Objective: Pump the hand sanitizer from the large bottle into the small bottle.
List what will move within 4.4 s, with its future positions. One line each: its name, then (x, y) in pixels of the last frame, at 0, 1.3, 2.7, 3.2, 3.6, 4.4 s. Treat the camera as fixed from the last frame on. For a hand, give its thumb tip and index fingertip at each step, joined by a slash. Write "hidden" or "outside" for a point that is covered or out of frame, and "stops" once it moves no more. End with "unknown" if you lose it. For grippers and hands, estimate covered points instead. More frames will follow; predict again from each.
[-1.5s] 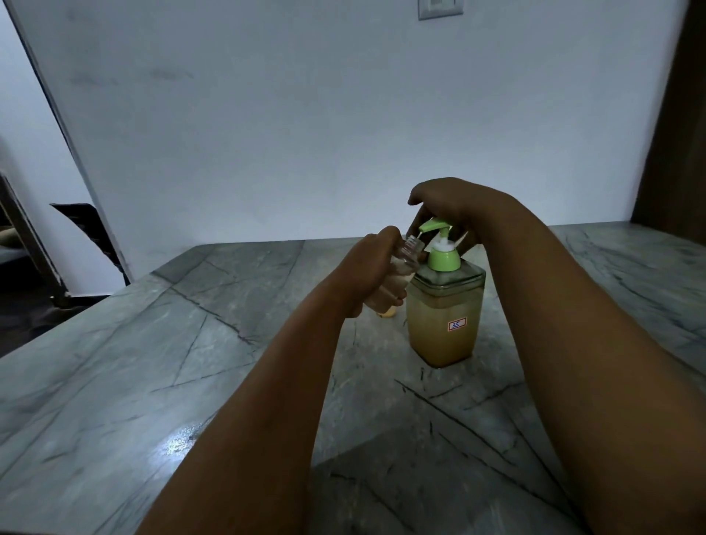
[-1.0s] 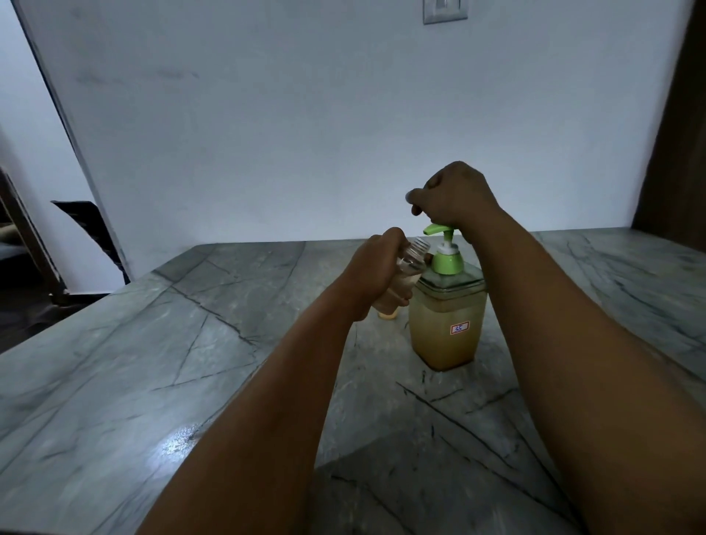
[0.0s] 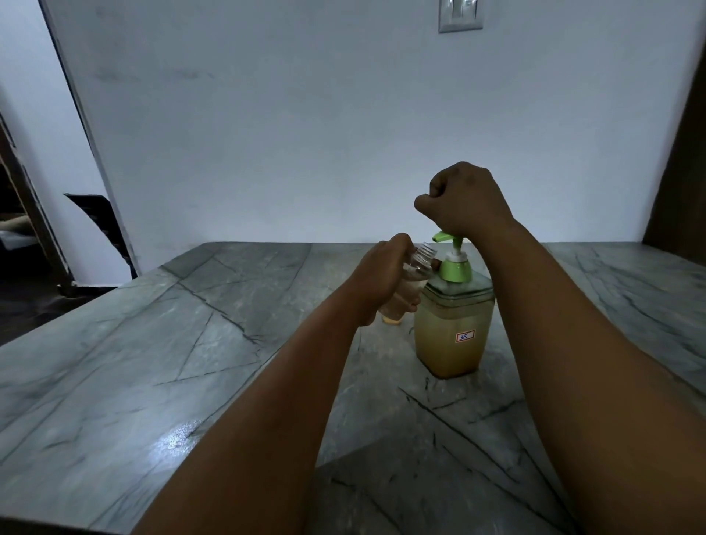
right hand: (426, 198)/(441, 206) (418, 222)/(435, 223) (420, 211)/(434, 220) (423, 202)/(433, 212) (418, 217)/(438, 222) (429, 195)/(442, 206)

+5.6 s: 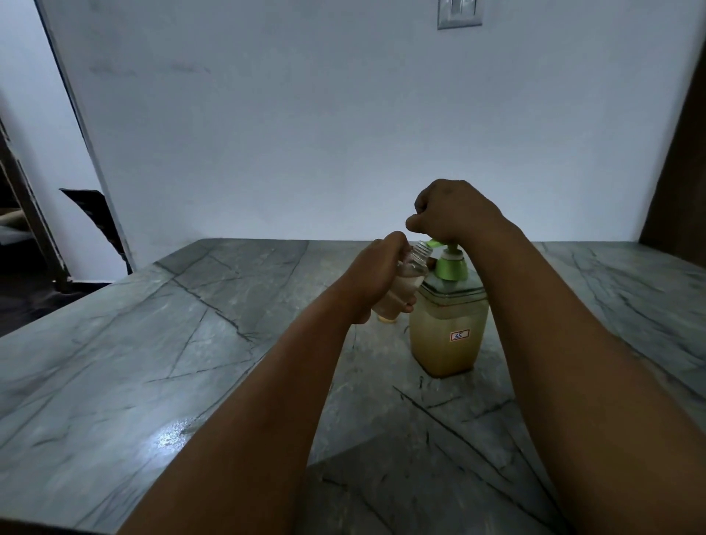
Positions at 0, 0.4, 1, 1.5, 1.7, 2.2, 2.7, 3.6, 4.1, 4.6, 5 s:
right hand: (415, 220)/(428, 226) (428, 184)/(420, 224) (439, 253)/(444, 261) (439, 229)/(429, 255) (433, 225)/(424, 255) (447, 222)/(430, 254) (446, 225)/(426, 258) (437, 227)/(429, 257) (437, 219)/(422, 260) (436, 220)/(423, 263) (434, 224)/(422, 261)

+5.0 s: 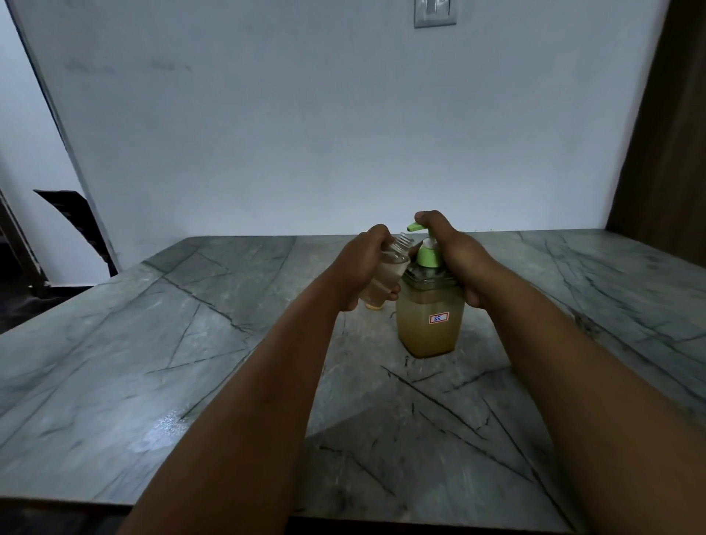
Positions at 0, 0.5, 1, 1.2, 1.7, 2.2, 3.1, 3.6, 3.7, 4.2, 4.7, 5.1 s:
left hand: (389, 236)/(405, 256) (391, 238)/(405, 256) (391, 237)/(406, 258) (390, 236)/(405, 257) (390, 237)/(405, 257) (389, 237)/(405, 256) (388, 236)/(402, 255) (389, 230)/(408, 256) (388, 220)/(411, 255) stops

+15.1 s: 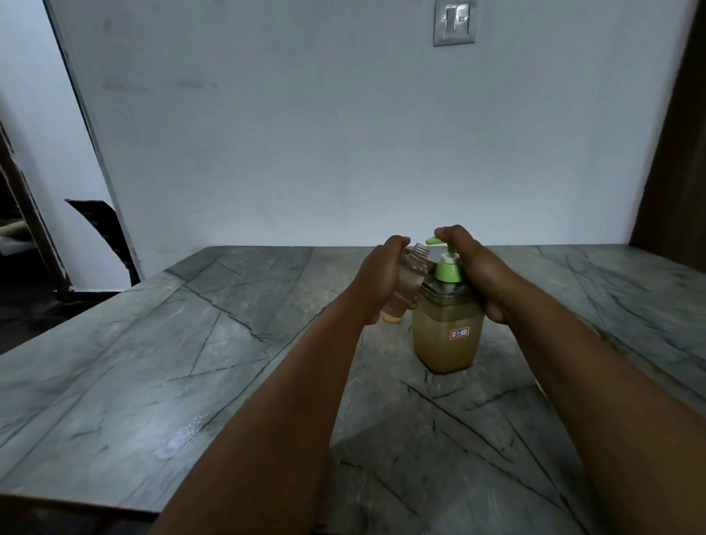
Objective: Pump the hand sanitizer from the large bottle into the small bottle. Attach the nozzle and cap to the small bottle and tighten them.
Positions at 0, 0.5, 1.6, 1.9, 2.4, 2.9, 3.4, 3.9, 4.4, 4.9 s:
large sanitizer bottle with green pump: (448, 318) (448, 317) (445, 315) (446, 314) (447, 314) (447, 314) (447, 314) (455, 313) (531, 258) (522, 278)
small clear plastic bottle: (406, 282) (407, 282) (400, 279) (397, 272) (362, 260) (337, 288) (333, 299) stops
left hand: (405, 237)/(426, 260) (405, 238)/(427, 263) (394, 234)/(423, 263) (383, 226)/(414, 259) (387, 230)/(373, 248) (350, 297)/(339, 273) (353, 308)/(331, 283) (382, 237)/(360, 213) (417, 269)/(373, 238) (430, 314)/(367, 267)
right hand: (432, 232)/(422, 260) (429, 234)/(421, 261) (450, 209)/(431, 240) (460, 214)/(446, 249) (461, 216)/(452, 249) (460, 216)/(450, 252) (440, 226)/(434, 241) (468, 331)/(448, 269) (523, 257)/(545, 223) (520, 270)/(548, 243)

